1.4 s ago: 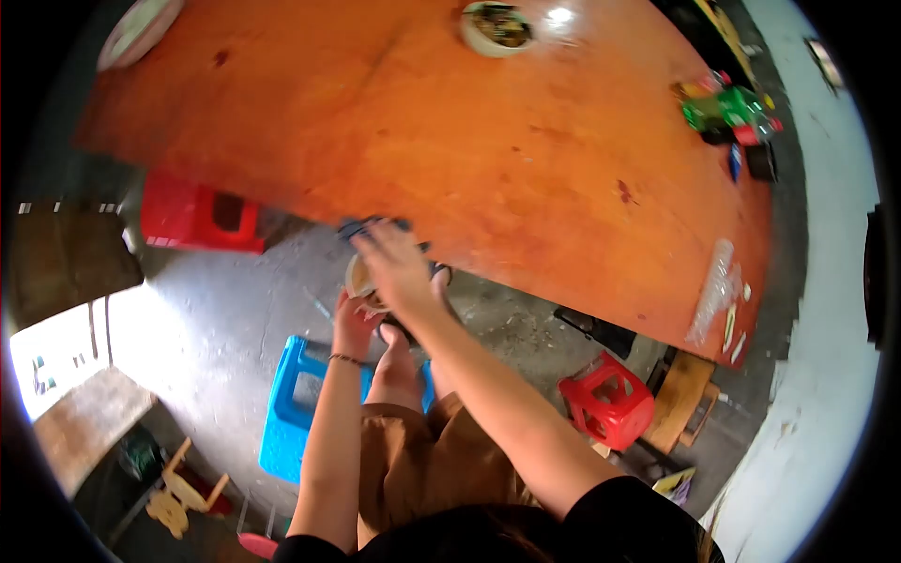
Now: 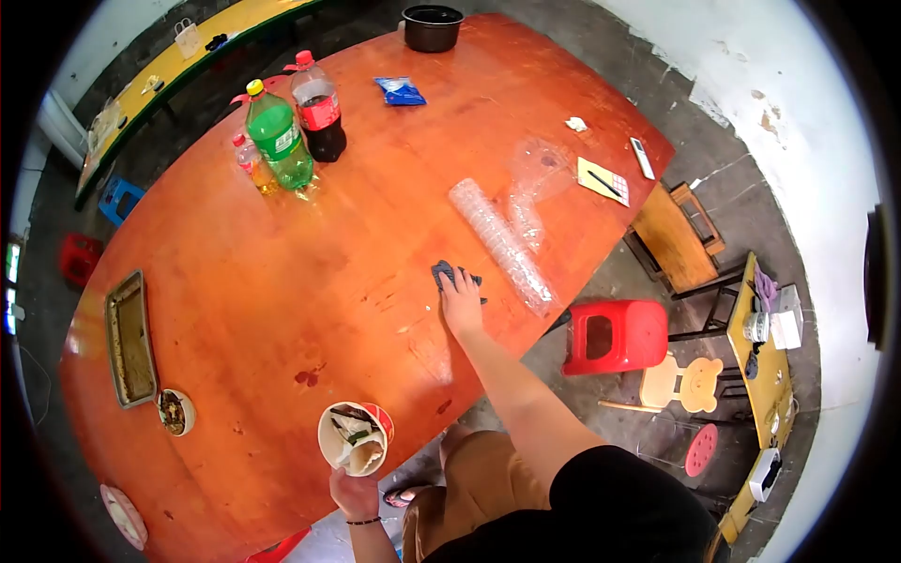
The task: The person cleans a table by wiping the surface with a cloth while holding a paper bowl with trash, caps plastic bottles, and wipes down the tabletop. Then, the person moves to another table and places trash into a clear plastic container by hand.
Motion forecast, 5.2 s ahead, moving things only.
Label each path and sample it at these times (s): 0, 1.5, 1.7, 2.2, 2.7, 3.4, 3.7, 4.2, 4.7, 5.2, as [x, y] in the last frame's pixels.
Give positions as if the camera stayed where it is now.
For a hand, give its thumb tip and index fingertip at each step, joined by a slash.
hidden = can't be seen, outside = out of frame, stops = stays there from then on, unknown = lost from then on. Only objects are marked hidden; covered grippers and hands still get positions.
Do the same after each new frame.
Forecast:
dark blue-gray cloth: [453, 277] [363, 387] [363, 387] [363, 387] [363, 387] [357, 389] [361, 381] [332, 430] [270, 510] [230, 539]
paper bowl with trash: [355, 438] [539, 248] [542, 243] [521, 239] [472, 304] [355, 494] [353, 512] [335, 545] outside outside
crumpled white tissue: [576, 124] [576, 124] [576, 124] [562, 130] [473, 284] [344, 500] [347, 521] [332, 552] outside outside
left hand: [338, 469]/[342, 443] [530, 257]/[522, 249] [537, 248]/[525, 245] [520, 253]/[502, 250] [467, 339]/[448, 326] [365, 525]/[350, 512] [368, 542]/[354, 530] outside/[343, 559] outside outside
right hand: [444, 291]/[444, 273] [598, 155]/[599, 143] [577, 128]/[579, 111] [561, 134]/[559, 123] [504, 292]/[465, 264] [385, 425]/[346, 411] [376, 412]/[331, 387] [352, 459]/[306, 445] [286, 541]/[251, 532] [239, 562]/[216, 557]

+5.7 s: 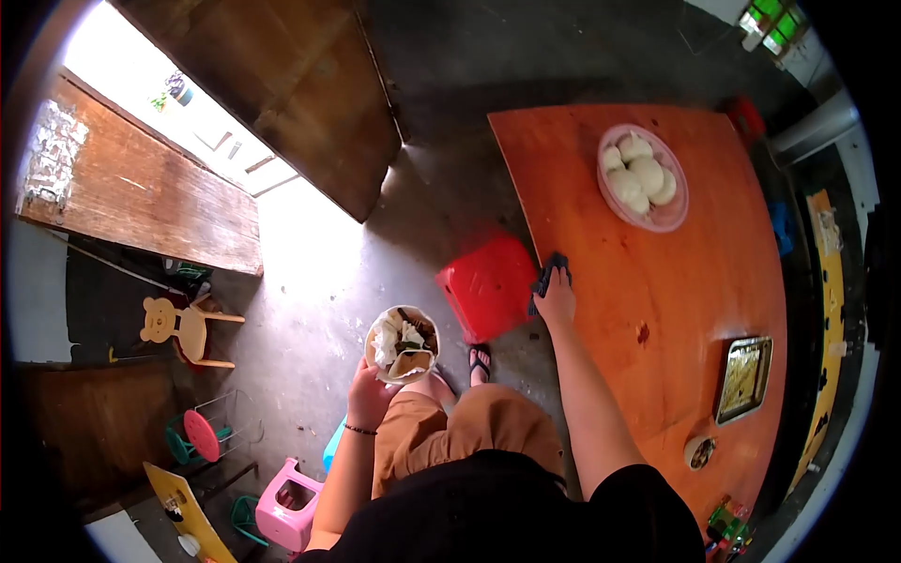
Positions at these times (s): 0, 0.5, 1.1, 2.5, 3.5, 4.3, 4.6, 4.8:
dark blue-gray cloth: [549, 279] [542, 196] [544, 163] [636, 148] [696, 177] [711, 198] stops
paper bowl with trash: [401, 345] [309, 194] [426, 69] [636, 66] [721, 107] [756, 110] [768, 111] [776, 119]
crumpled white tissue: [386, 339] [298, 187] [423, 61] [641, 58] [727, 102] [761, 105] [773, 107] [781, 114]
left hand: [373, 368]/[382, 344] [279, 203]/[290, 190] [398, 60]/[410, 61] [632, 43]/[636, 54] [725, 89]/[725, 99] [759, 95]/[759, 103] [770, 97]/[769, 103] [778, 104]/[778, 111]
right hand: [537, 293]/[556, 267] [516, 196]/[545, 188] [526, 147]/[557, 147] [633, 126]/[652, 142] [705, 158]/[713, 176] [754, 163]/[754, 168] [770, 151]/[769, 154] [778, 161]/[778, 165]

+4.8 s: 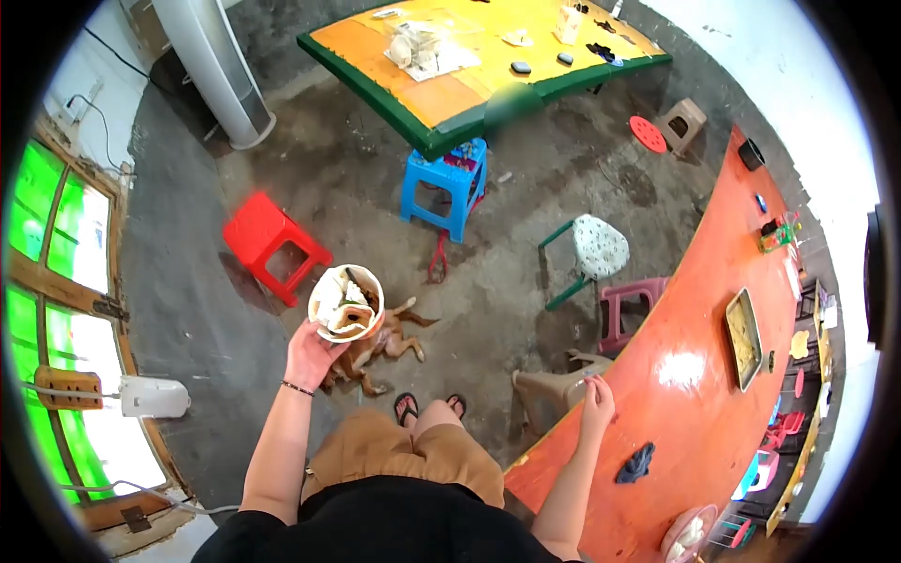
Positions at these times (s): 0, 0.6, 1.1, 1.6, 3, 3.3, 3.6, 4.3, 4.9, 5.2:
paper bowl with trash: [346, 303] [513, 134] [526, 70] [535, 32] [462, 29] stops
crumpled white tissue: [329, 294] [500, 126] [512, 70] [523, 36] hidden hidden hidden hidden hidden hidden
clear plastic lid: [443, 96] [443, 96] [443, 96] [443, 96] [443, 96] [451, 107] [446, 111] [415, 37] outside [431, 15]
left hand: [315, 322]/[327, 309] [486, 134]/[494, 140] [503, 70]/[506, 78] [515, 32]/[514, 42] [430, 79]/[430, 85] [411, 92]/[399, 95] [421, 116]/[415, 120] [411, 39]/[398, 50] outside [391, 3]/[389, 11]
right hand: [590, 384]/[590, 379] [636, 263]/[642, 256] [551, 100]/[550, 76] [536, 49]/[538, 38] [491, 31]/[486, 33] [493, 65]/[490, 70] [489, 89]/[489, 92] [462, 24]/[453, 24] outside [464, 1]/outside

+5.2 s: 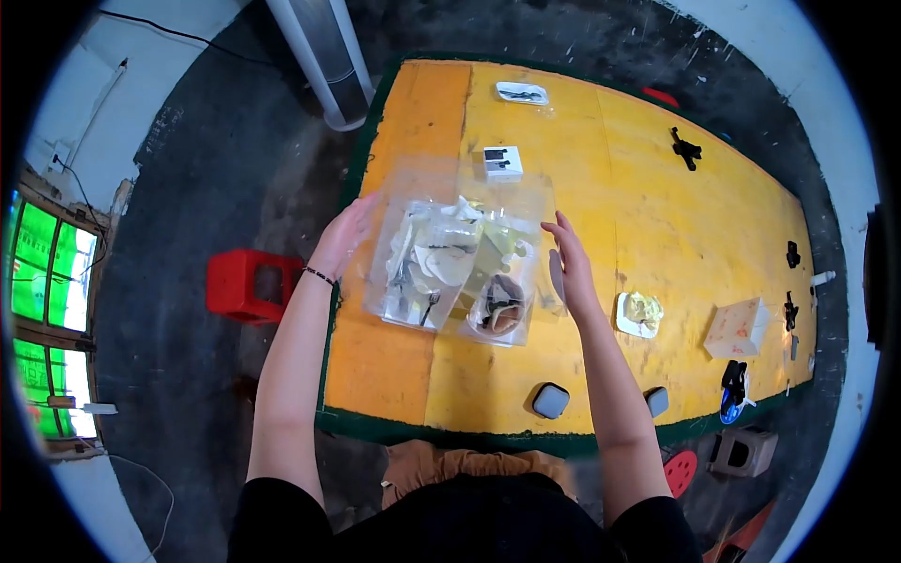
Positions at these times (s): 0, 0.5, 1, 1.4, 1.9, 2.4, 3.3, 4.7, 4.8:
clear plastic lid: [458, 246] [455, 258] [458, 259] [460, 258] [461, 261] [461, 264] [461, 271] [479, 316] [479, 316]
left hand: [356, 201]/[375, 194] [379, 256]/[376, 235] [372, 283]/[374, 278] [369, 292]/[376, 287] [370, 299]/[377, 293] [371, 302]/[377, 298] [369, 315]/[371, 310] outside outside
right hand: [555, 252]/[544, 225] [550, 294]/[527, 261] [530, 303]/[544, 288] [529, 335]/[528, 330] [529, 354]/[534, 347] [528, 360]/[534, 350] [525, 355]/[533, 333] [371, 467]/[364, 472] [376, 472]/[370, 475]

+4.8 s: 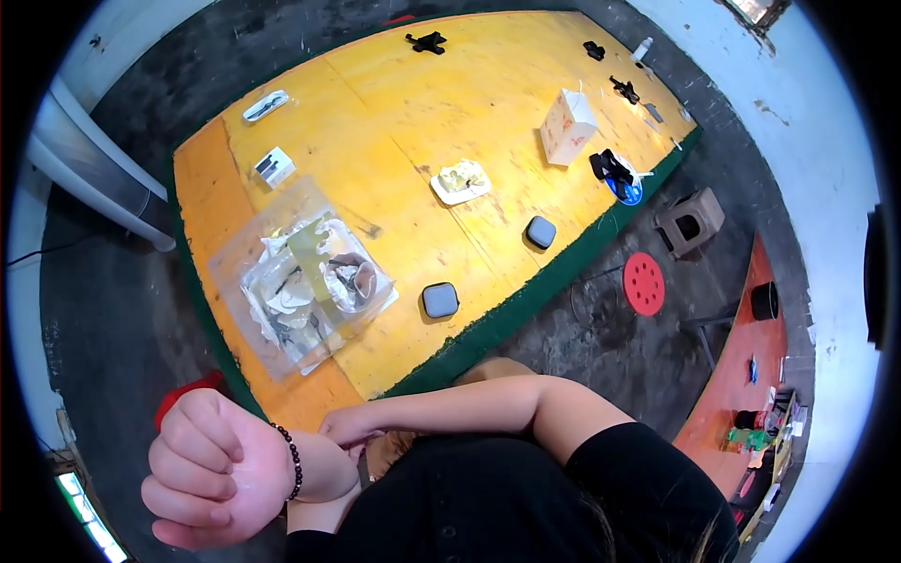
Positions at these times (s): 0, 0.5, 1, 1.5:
left hand: [158, 531]/[223, 513] [213, 556]/[269, 530] outside/[298, 528] [425, 349]/[422, 355]
right hand: [317, 452]/[320, 459] [323, 461]/[326, 463] [344, 471]/[352, 477] [519, 256]/[513, 239]

